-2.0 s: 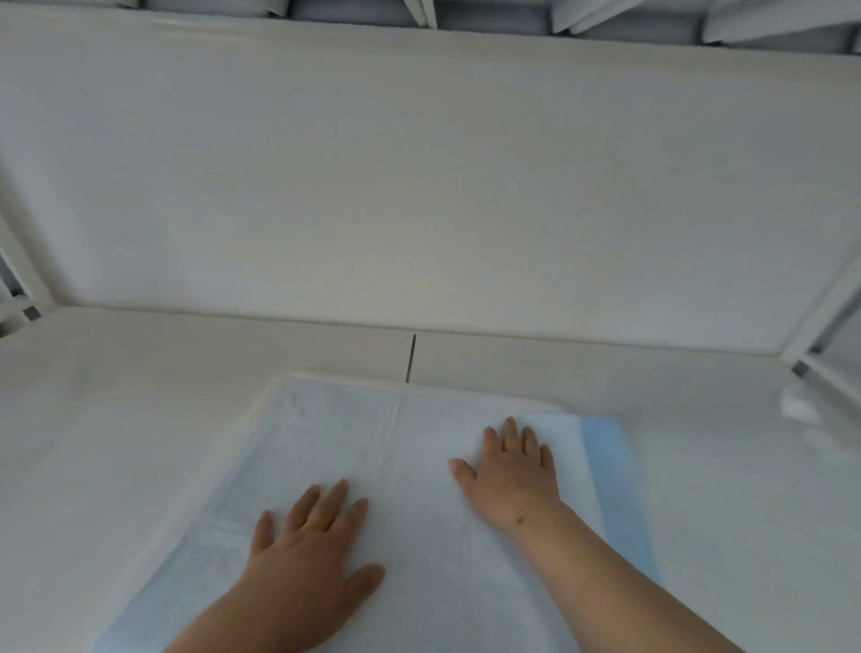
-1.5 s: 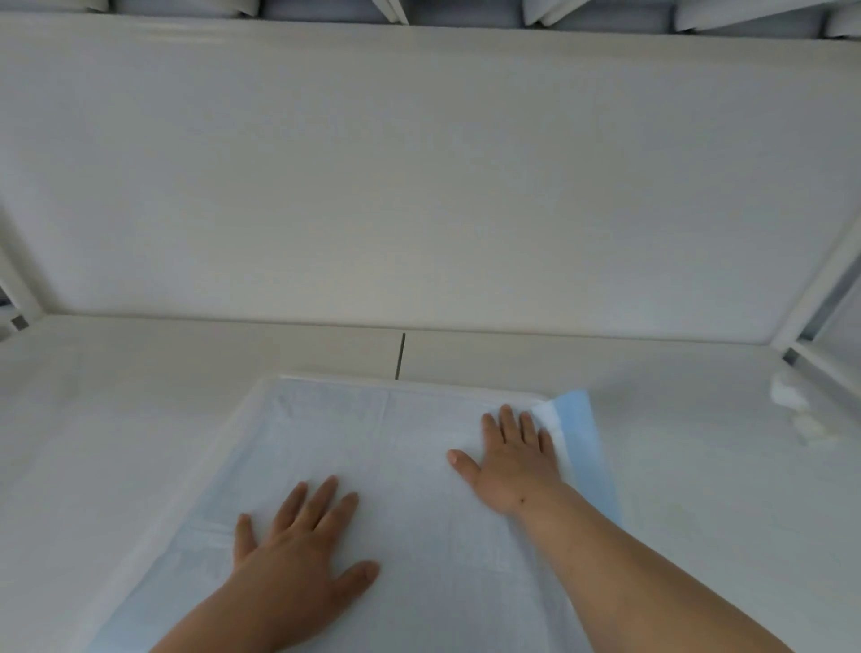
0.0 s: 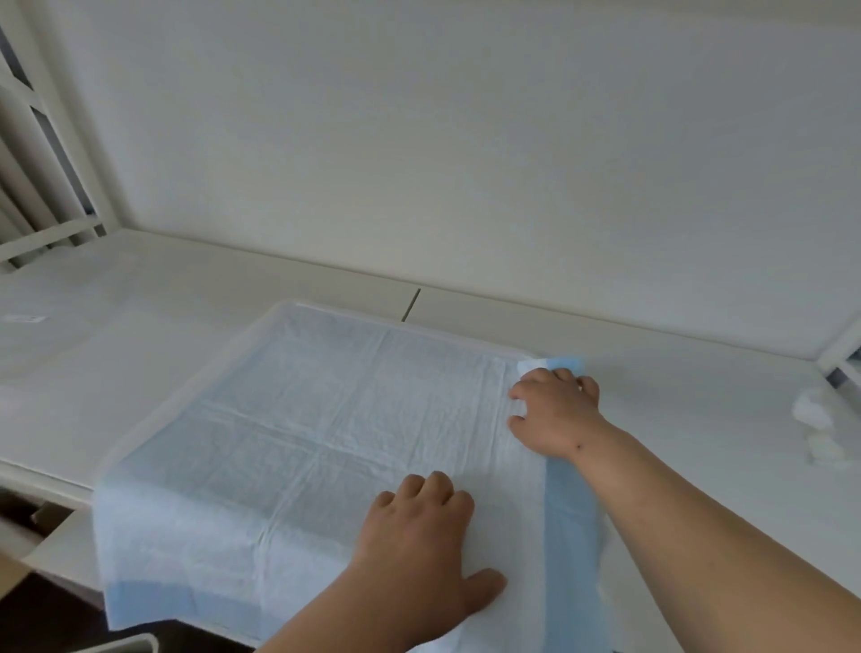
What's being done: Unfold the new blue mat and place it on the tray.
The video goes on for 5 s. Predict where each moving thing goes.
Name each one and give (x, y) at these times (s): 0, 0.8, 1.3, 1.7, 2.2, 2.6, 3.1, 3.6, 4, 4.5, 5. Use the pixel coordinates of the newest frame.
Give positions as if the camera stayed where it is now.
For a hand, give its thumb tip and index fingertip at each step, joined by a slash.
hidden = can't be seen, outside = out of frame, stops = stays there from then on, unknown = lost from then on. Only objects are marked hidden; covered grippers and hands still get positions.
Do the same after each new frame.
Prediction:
light blue absorbent mat: (343, 458) (370, 466) (391, 499) (396, 494) (389, 485) (380, 480) (373, 469) (372, 461) stops
left hand: (501, 569)/(466, 508) (539, 586)/(496, 577) (596, 631)/(525, 623) (576, 627)/(525, 626) (561, 622)/(522, 624) (524, 645)/(525, 640) (469, 614)/(462, 592) (465, 585)/(471, 568) (450, 581)/(447, 549) (477, 557)/(440, 524) (460, 576)/(449, 605)
right hand: (509, 414)/(504, 392) (525, 367)/(519, 353) (524, 364)/(524, 355) (535, 353)/(544, 366) (534, 345)/(544, 351) (519, 342)/(526, 336) (513, 330)/(518, 328) (510, 321)/(500, 333) (490, 311)/(491, 326) (493, 315)/(487, 312) (484, 345)/(485, 339)

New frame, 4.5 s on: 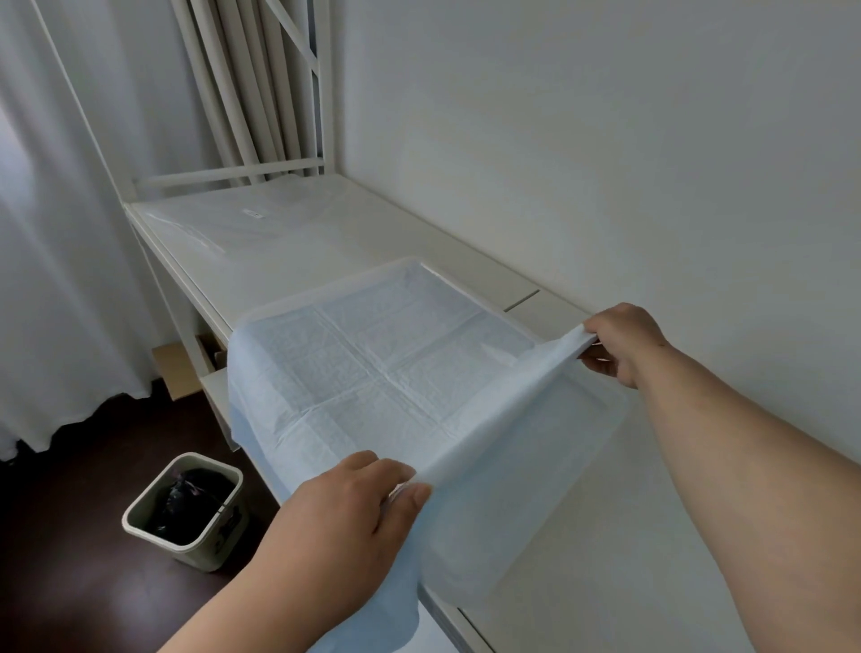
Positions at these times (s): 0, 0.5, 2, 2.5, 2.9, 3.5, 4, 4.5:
light blue absorbent mat: (393, 390) (396, 395) (389, 411) (362, 404) (362, 397) (347, 393) (337, 390) (335, 393)
left hand: (419, 491)/(422, 467) (413, 513)/(392, 530) outside/(467, 612) (302, 377)/(311, 360) (242, 333)/(236, 314) (249, 321)/(245, 315) (248, 328)/(247, 309) (251, 320)/(258, 310)
right hand: (590, 332)/(585, 327) (568, 358)/(572, 353) (479, 422)/(503, 393) (512, 435)/(519, 429) (476, 528)/(479, 573) (433, 576)/(443, 607) (425, 588)/(428, 609) (454, 574)/(466, 567)

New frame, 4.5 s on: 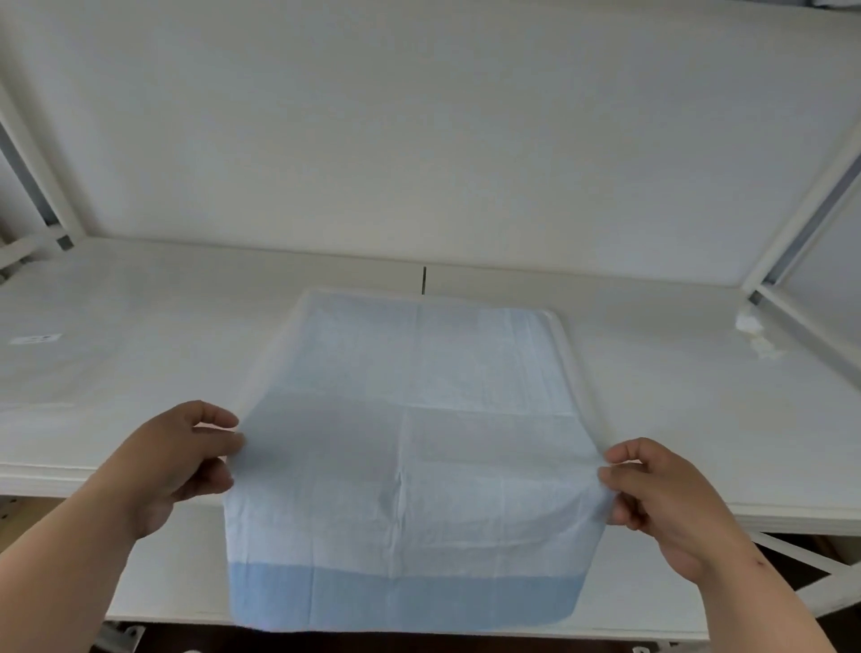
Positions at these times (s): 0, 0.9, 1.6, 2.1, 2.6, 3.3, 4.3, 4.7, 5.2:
light blue absorbent mat: (417, 438) (429, 283) (414, 376) (418, 383) (410, 378) (409, 374) (423, 384) (417, 388) (408, 387)
left hand: (238, 445)/(235, 431) (246, 209)/(243, 219) (260, 406)/(250, 390) (258, 419)/(260, 390) (349, 449)/(364, 391) (339, 440)/(358, 395) (376, 395)/(364, 357) (362, 349)/(350, 312) (363, 332)/(352, 306)
right hand: (603, 476)/(604, 466) (619, 280)/(621, 280) (578, 422)/(595, 415) (604, 466)/(593, 445) (497, 465)/(498, 416) (491, 461)/(505, 418) (499, 374)/(509, 358) (480, 345)/(503, 319) (482, 334)/(505, 318)

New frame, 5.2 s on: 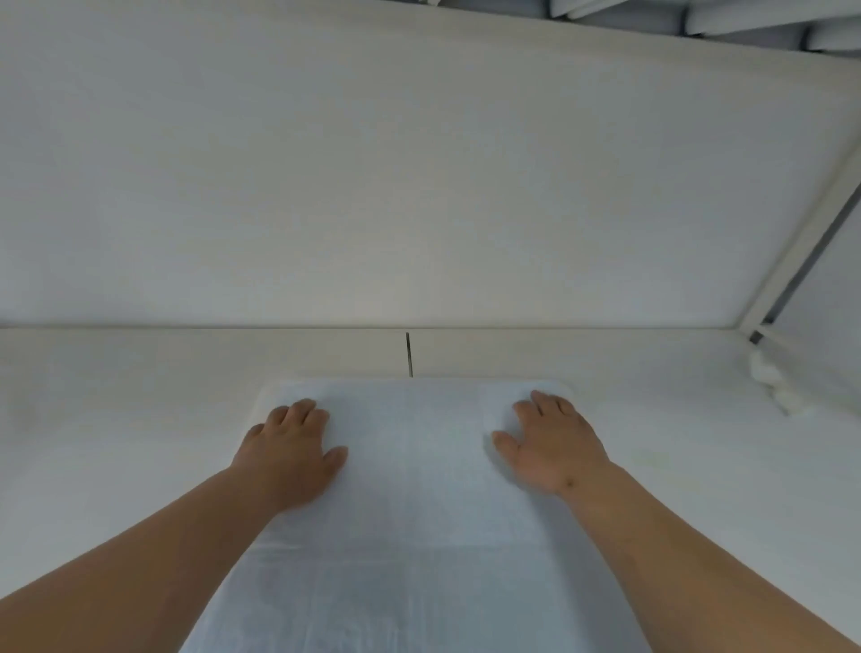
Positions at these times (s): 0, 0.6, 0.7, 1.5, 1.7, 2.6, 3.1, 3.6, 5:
light blue absorbent mat: (410, 509) (414, 504) (413, 506) (418, 512) (423, 506) (432, 515) (436, 509) (438, 512) (428, 515)
left hand: (346, 440)/(328, 401) (355, 437)/(338, 392) (355, 437)/(338, 392) (376, 509)/(348, 438) (383, 538)/(350, 457) (434, 623)/(390, 507) (438, 648)/(387, 506) (495, 641)/(457, 514) (376, 524)/(359, 472)
right hand: (496, 428)/(516, 399) (487, 436)/(511, 398) (487, 437)/(511, 398) (504, 456)/(527, 411) (501, 475)/(528, 429) (536, 600)/(532, 500) (524, 629)/(543, 503) (488, 613)/(461, 554) (513, 548)/(502, 473)

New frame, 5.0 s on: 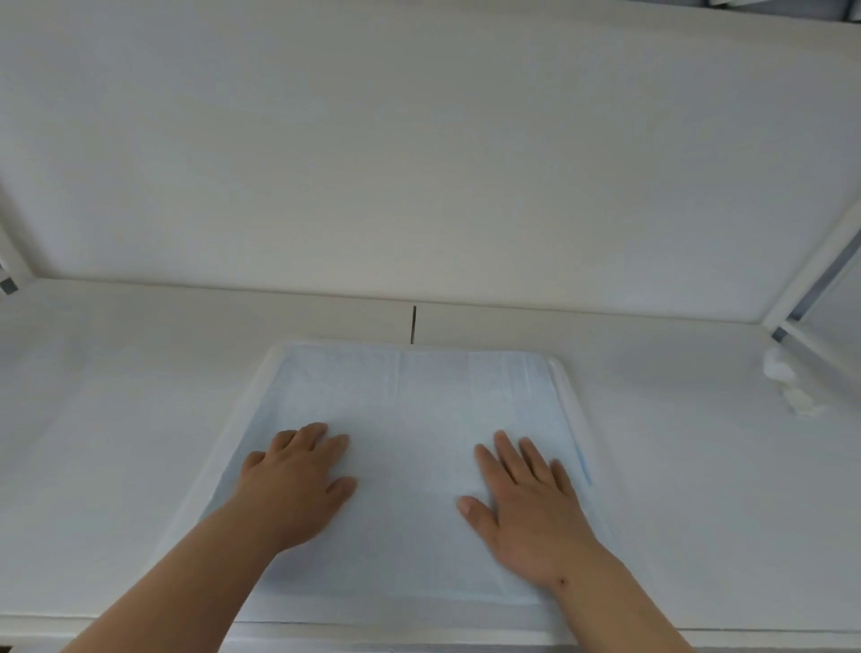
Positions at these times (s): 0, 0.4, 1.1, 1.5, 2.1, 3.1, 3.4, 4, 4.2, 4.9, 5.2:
left hand: (357, 468)/(349, 423) (334, 439)/(334, 411) (336, 388)/(350, 369) (334, 386)/(344, 352) (332, 385)/(325, 349) (345, 422)/(323, 379) (343, 424)/(319, 377) (345, 466)/(318, 406) (348, 468)/(317, 406) (424, 578)/(406, 463) (413, 582)/(400, 463)
right hand: (470, 496)/(480, 436) (484, 433)/(494, 411) (453, 388)/(462, 374) (472, 388)/(496, 365) (472, 391)/(511, 363) (483, 425)/(529, 393) (483, 428)/(528, 391) (479, 462)/(526, 418) (475, 461)/(525, 419) (425, 572)/(463, 458) (438, 582)/(462, 455)

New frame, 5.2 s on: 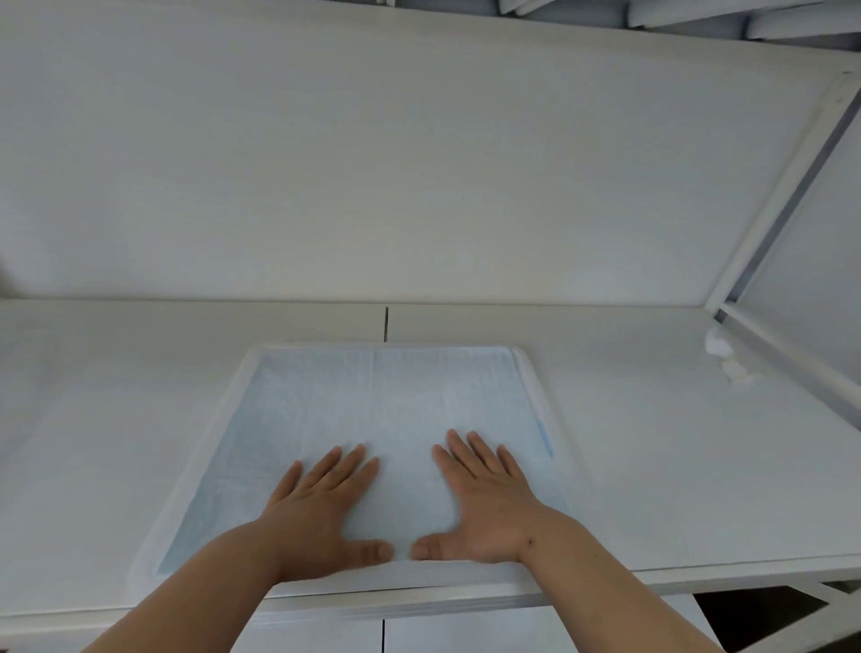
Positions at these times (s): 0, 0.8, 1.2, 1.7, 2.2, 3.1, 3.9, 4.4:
light blue absorbent mat: (379, 450) (382, 452) (381, 447) (381, 443) (378, 428) (378, 432) stops
translucent white plastic tray: (379, 458) (379, 458) (379, 458) (383, 453) (382, 437) stops
left hand: (391, 552)/(377, 451) (326, 540)/(302, 443) (389, 602)/(382, 464) (392, 585)/(380, 460) (390, 534)/(379, 444) (328, 486)/(302, 417) (333, 400)/(315, 356) (355, 383)/(350, 347)
right hand: (415, 550)/(435, 440) (461, 508)/(476, 436) (423, 540)/(433, 456) (423, 581)/(430, 462) (420, 525)/(428, 448) (447, 486)/(469, 422) (438, 375)/(430, 359) (380, 374)/(388, 357)

